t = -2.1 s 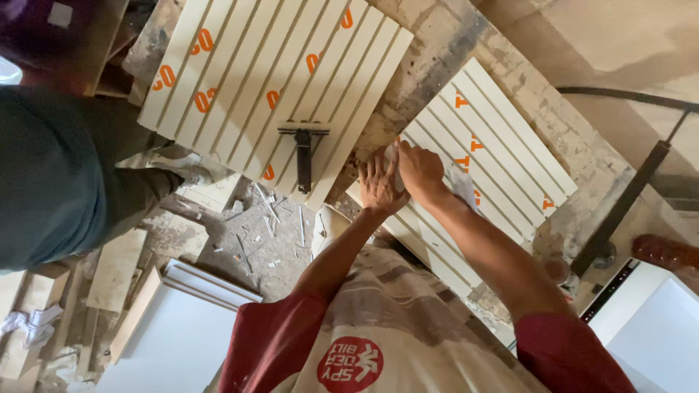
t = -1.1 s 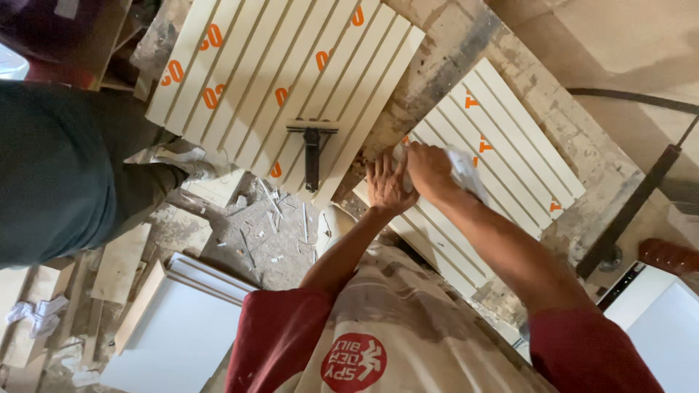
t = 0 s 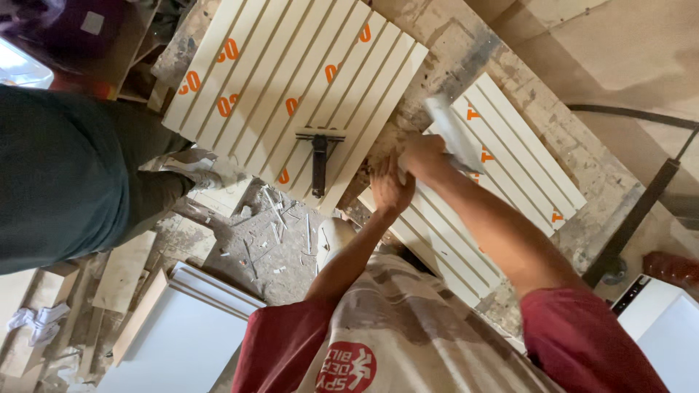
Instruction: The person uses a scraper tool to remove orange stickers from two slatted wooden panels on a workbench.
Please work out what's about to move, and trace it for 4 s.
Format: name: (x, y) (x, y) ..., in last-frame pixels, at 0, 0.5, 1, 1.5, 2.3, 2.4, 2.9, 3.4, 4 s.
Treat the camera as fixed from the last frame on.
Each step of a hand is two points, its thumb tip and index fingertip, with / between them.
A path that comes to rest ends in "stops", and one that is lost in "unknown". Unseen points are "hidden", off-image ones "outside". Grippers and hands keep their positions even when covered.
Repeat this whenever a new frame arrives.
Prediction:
metal scraper with long flat blade: (446, 151) (516, 241) (489, 186) (470, 179) (465, 186) (465, 187) (467, 192) (468, 194) (474, 201)
left hand: (410, 175)/(396, 149) (407, 151)/(404, 148) (428, 173)/(426, 155) (423, 170)/(419, 136) (428, 171)/(425, 140) (428, 172)/(426, 141) (427, 173)/(431, 147) (432, 173)/(432, 146) (427, 176)/(439, 153)
right hand: (404, 142)/(408, 149) (477, 195)/(474, 203) (452, 164)/(449, 162) (437, 156)/(433, 156) (442, 162)/(435, 158) (442, 162)/(435, 160) (444, 169)/(438, 166) (447, 164)/(440, 160) (453, 174)/(443, 166)

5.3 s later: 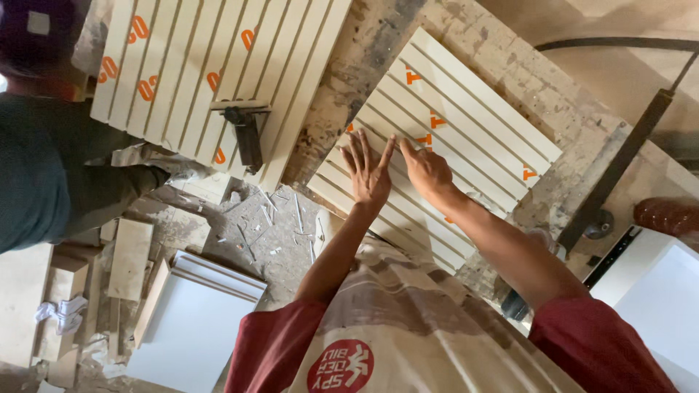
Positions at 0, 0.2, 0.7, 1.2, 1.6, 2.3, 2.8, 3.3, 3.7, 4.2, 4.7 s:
metal scraper with long flat blade: (439, 182) (436, 182) (449, 192) (458, 197) (462, 205) (476, 211) (493, 224) (497, 229) (502, 232) (506, 241) (518, 243)
left hand: (381, 165)/(393, 135) (380, 169)/(391, 138) (407, 176)/(405, 147) (412, 184)/(415, 153) (427, 193)/(422, 159) (441, 211)/(436, 170) (445, 215)/(449, 182) (452, 226)/(455, 189) (460, 237)/(467, 195) (469, 245)/(477, 203) (480, 249)/(487, 206)
right hand: (414, 157)/(407, 149) (412, 157)/(402, 149) (424, 167)/(416, 156) (433, 175)/(423, 161) (437, 180)/(425, 167) (449, 188)/(438, 176) (460, 202)/(452, 191) (464, 205)/(457, 193) (474, 209)/(467, 202) (486, 219)/(474, 202) (498, 218)/(485, 199)

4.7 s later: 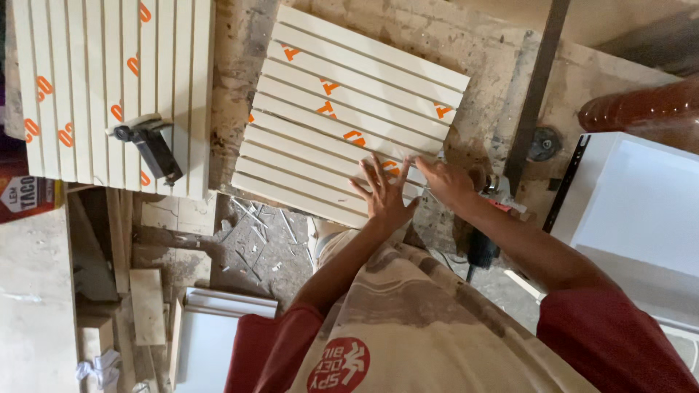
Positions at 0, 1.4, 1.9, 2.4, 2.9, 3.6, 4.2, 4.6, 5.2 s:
metal scraper with long flat blade: (459, 188) (464, 219) (385, 202) (314, 199) (295, 176) (312, 138) (314, 133) (318, 132) (332, 108)
left hand: (418, 203)/(408, 158) (317, 134)/(299, 97) (300, 131)/(303, 126) (190, 254)/(191, 258) (252, 136)/(267, 134) (288, 151)/(264, 115) (293, 153)/(280, 129) (281, 148)/(256, 113) (274, 140)/(248, 113)
right hand: (433, 169)/(412, 153) (429, 188)/(435, 179) (362, 166)/(364, 168) (291, 159)/(298, 156) (263, 136)/(276, 129) (279, 119)/(287, 124) (278, 123)/(291, 130) (281, 118)/(293, 124) (297, 112)/(310, 119)

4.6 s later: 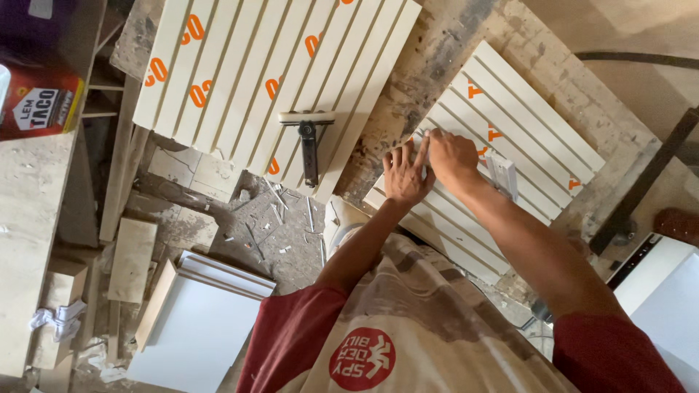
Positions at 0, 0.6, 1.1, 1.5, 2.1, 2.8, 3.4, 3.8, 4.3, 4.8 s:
metal scraper with long flat blade: (467, 166) (474, 141) (510, 277) (528, 278) (525, 266) (575, 258) (554, 243) (550, 248) (565, 249) (559, 249)
smaller slatted white panel with orange T marks: (485, 164) (485, 164) (485, 164) (486, 169) (456, 154) (450, 149) stops
left hand: (428, 171)/(427, 133) (422, 160)/(409, 126) (409, 128)/(399, 129) (392, 128)/(390, 127) (375, 157)/(369, 137) (497, 203)/(500, 191) (507, 206)/(506, 203) (506, 205)/(505, 204) (502, 209)/(517, 209) (508, 206)/(522, 211)
right hand: (433, 138)/(437, 146) (434, 131)/(440, 141) (506, 226)/(498, 233) (541, 235)/(537, 236) (526, 224)/(515, 224) (543, 223)/(549, 216) (525, 216)/(514, 211) (525, 221)/(517, 213) (539, 226)/(526, 215) (536, 223)/(520, 211)

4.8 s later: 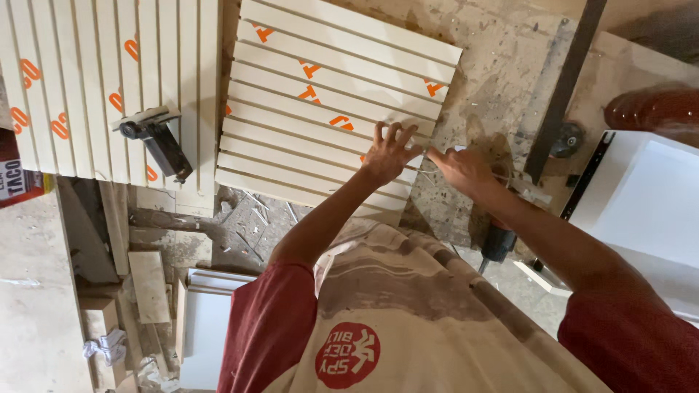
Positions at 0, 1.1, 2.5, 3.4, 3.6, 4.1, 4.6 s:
metal scraper with long flat blade: (478, 179) (509, 174) (310, 97) (315, 97) (316, 97) (326, 105) (329, 104)
left hand: (404, 147)/(414, 149) (427, 203)/(429, 187) (254, 104)/(238, 67) (251, 98)/(231, 61) (249, 94)/(235, 61) (264, 103)/(253, 70) (283, 110)/(253, 72)
right hand: (449, 157)/(427, 149) (459, 147)/(471, 136) (272, 86)/(267, 84) (280, 85)/(274, 80) (283, 86)/(272, 78) (292, 93)/(286, 90) (291, 90)/(283, 85)

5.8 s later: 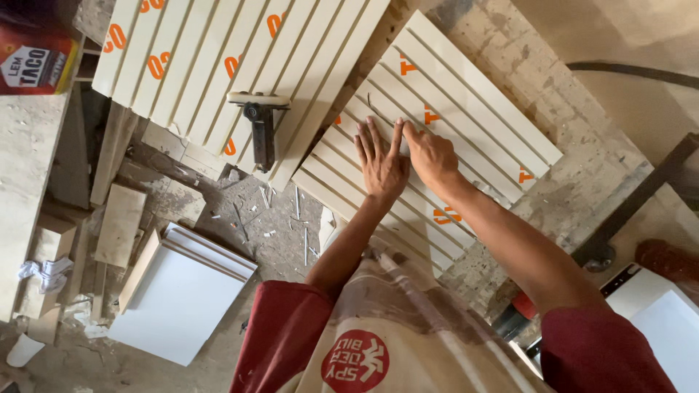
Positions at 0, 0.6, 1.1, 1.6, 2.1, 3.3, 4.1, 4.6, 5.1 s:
metal scraper with long flat blade: (443, 169) (447, 171) (450, 176) (467, 185) (461, 185) (464, 192) (476, 209) (489, 217) (496, 224)
left hand: (402, 158)/(401, 120) (404, 163)/(403, 124) (405, 160)/(411, 131) (427, 179)/(429, 138) (429, 176)/(419, 140) (423, 175)/(425, 144) (426, 188)/(445, 162) (426, 194)/(452, 172) (437, 205)/(464, 180)
right hand: (416, 139)/(409, 129) (417, 143)/(413, 136) (423, 149)/(420, 134) (442, 159)/(436, 148) (427, 160)/(422, 144) (437, 162)/(430, 148) (451, 177)/(445, 164) (459, 185)/(454, 176) (466, 190)/(464, 184)

